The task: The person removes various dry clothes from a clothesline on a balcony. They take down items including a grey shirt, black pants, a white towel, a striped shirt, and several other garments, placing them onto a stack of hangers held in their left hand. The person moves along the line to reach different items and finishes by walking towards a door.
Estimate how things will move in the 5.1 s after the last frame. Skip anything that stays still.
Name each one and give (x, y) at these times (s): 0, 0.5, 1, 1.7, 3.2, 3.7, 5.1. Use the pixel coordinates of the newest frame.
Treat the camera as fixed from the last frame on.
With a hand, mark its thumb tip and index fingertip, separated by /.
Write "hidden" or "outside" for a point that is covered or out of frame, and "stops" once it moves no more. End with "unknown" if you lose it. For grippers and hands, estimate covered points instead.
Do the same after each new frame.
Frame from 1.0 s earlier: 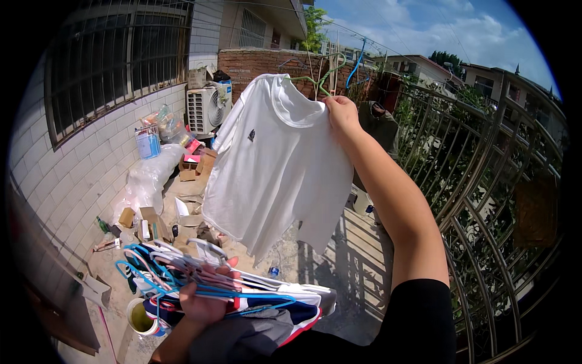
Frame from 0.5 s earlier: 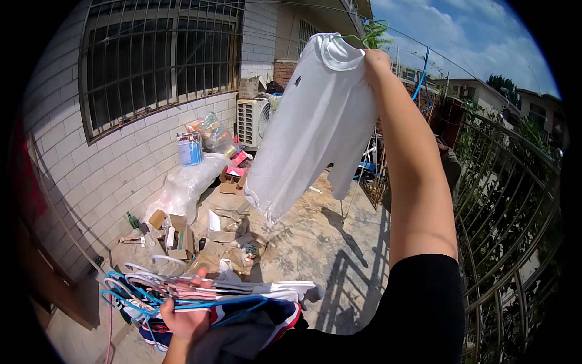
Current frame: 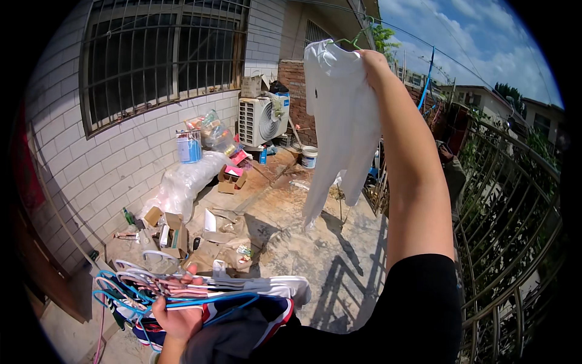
white T-shirt with small dark logo on green hanger: (341, 123) (352, 165) stops
white NEW BRIGHT T-shirt on white hanger: (280, 285) (342, 278) (327, 361) (403, 343) (485, 213) (472, 213) hidden
bundle of hangers and clothes: (202, 308) (218, 311) (238, 339) outside (365, 348) (361, 349) hidden
left hand: (158, 297)/(175, 274) (173, 297)/(192, 277) (197, 309)/(225, 303) (277, 354)/(306, 349) (329, 338)/(342, 315) (325, 342)/(341, 323) unknown
right hand: (359, 52)/(352, 52) (295, 170)/(287, 155) (305, 341)/(307, 337) (479, 348)/(480, 340) (538, 185)/(537, 182) (522, 172)/(521, 173) outside

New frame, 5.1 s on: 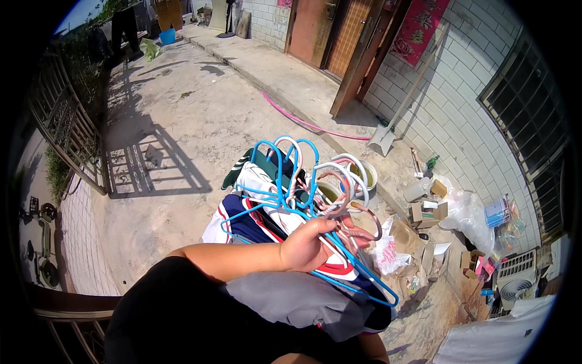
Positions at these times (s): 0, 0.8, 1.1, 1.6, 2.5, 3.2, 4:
bundle of hangers and clothes: (300, 237) (186, 107) (203, 55) (217, 29) (298, 15) (337, 10) (372, 21)
brown metal door with silver handle: (364, 56) (364, 56) (364, 56) (364, 56) (364, 56) (405, 47) (407, 77)
left hand: (331, 224)/(354, 225) (171, 98)/(183, 91) (189, 50)/(198, 47) (202, 23)/(207, 21) (298, 10)/(300, 12) (341, 9)/(343, 11) (379, 21)/(379, 23)
right hand: (352, 267)/(337, 262) (248, 137)/(240, 141) (245, 92)/(238, 96) (240, 54)/(236, 55) (337, 23)/(338, 22) (374, 32)/(372, 32) (375, 43)/(373, 45)

